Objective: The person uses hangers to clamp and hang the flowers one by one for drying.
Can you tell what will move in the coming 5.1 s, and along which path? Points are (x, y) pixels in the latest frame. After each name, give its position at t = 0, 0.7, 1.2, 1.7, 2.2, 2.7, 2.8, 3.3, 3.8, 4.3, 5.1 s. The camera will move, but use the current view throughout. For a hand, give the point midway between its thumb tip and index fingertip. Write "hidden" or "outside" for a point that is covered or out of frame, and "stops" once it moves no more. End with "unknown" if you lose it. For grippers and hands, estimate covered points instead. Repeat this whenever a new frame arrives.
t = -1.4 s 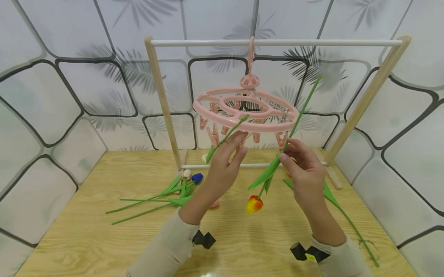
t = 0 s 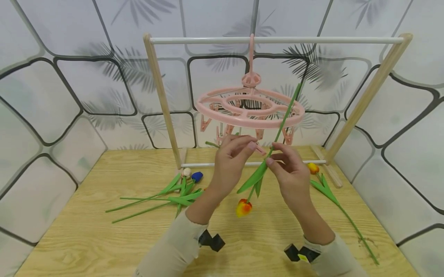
pink round clip hanger: (250, 106) (251, 107) (250, 107) (250, 107) (249, 107) (249, 107) (249, 107) (246, 107) (249, 106) (247, 106) (239, 106)
red and yellow tulip: (270, 152) (270, 153) (270, 154) (269, 155) (270, 155) (233, 158) stops
pale pink tulip: (290, 184) (290, 184) (290, 184) (290, 184) (290, 184) (290, 184) (290, 184) (290, 184) (290, 184) (290, 184) (306, 205)
left hand: (256, 143) (256, 141) (255, 142) (255, 142) (246, 162) (211, 141) (214, 133) (235, 122) (241, 126) (238, 127) (218, 126)
right hand: (269, 153) (267, 154) (267, 154) (267, 155) (269, 154) (277, 154) (281, 155) (303, 171) (311, 183) (305, 192) (303, 201)

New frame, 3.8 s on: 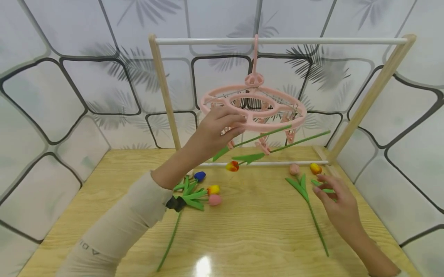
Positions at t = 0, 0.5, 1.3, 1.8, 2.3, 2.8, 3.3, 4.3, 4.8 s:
pink round clip hanger: (253, 106) (251, 106) (243, 106) (240, 107) (239, 106) (240, 107) stops
pale pink tulip: (309, 203) (309, 203) (309, 203) (310, 204) (309, 206) (310, 206) (309, 204) (293, 201) (273, 206)
left hand: (245, 125) (242, 127) (223, 125) (216, 124) (213, 122) (211, 121) (212, 123) (197, 120) (213, 172)
right hand: (314, 183) (308, 191) (305, 201) (308, 203) (308, 203) (308, 204) (308, 201) (290, 198) (270, 204)

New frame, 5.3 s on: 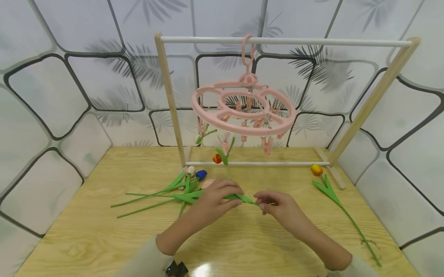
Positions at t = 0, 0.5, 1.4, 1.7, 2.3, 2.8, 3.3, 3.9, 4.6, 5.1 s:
pale pink tulip: (255, 203) (251, 202) (245, 193) (244, 188) (242, 183) (240, 183) (245, 181) (250, 177) (250, 175) (273, 163)
left hand: (242, 200) (248, 204) (245, 196) (244, 189) (242, 185) (242, 183) (245, 182) (247, 186) (248, 186) (248, 179)
right hand: (256, 201) (251, 199) (255, 186) (250, 194) (244, 188) (241, 184) (244, 181) (248, 177) (248, 176) (273, 162)

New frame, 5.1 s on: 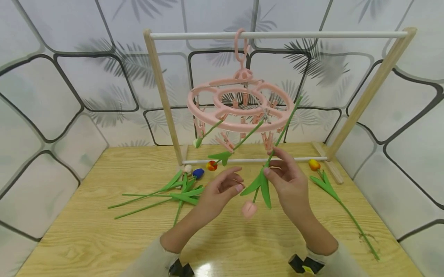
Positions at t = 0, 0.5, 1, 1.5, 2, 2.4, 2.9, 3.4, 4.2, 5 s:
pale pink tulip: (268, 160) (284, 155) (285, 154) stops
left hand: (243, 177) (261, 152) (266, 145) (264, 129) (253, 131) (239, 128) (230, 128) (228, 130) (250, 153) (255, 144)
right hand: (268, 160) (284, 152) stops

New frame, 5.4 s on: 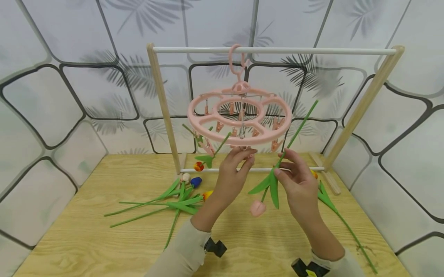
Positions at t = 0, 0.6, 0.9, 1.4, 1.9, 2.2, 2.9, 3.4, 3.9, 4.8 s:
pale pink tulip: (279, 162) (275, 163) (272, 161) (264, 161) (264, 163) stops
right hand: (279, 160) (277, 158) (273, 158) (265, 162) stops

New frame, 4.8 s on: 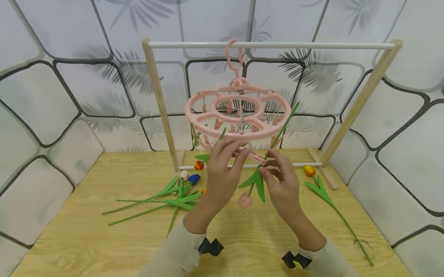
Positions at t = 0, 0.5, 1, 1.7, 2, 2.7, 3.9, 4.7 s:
pink round clip hanger: (238, 112) (235, 111) (234, 112) (231, 111) (229, 111) (232, 111) stops
pale pink tulip: (262, 162) (224, 158) stops
left hand: (248, 147) (252, 139) (251, 141) (240, 143) (236, 144) (227, 141) (209, 134) (198, 130)
right hand: (263, 160) (263, 161) (264, 168) (290, 182) (306, 184) (331, 201) (346, 222) (345, 222)

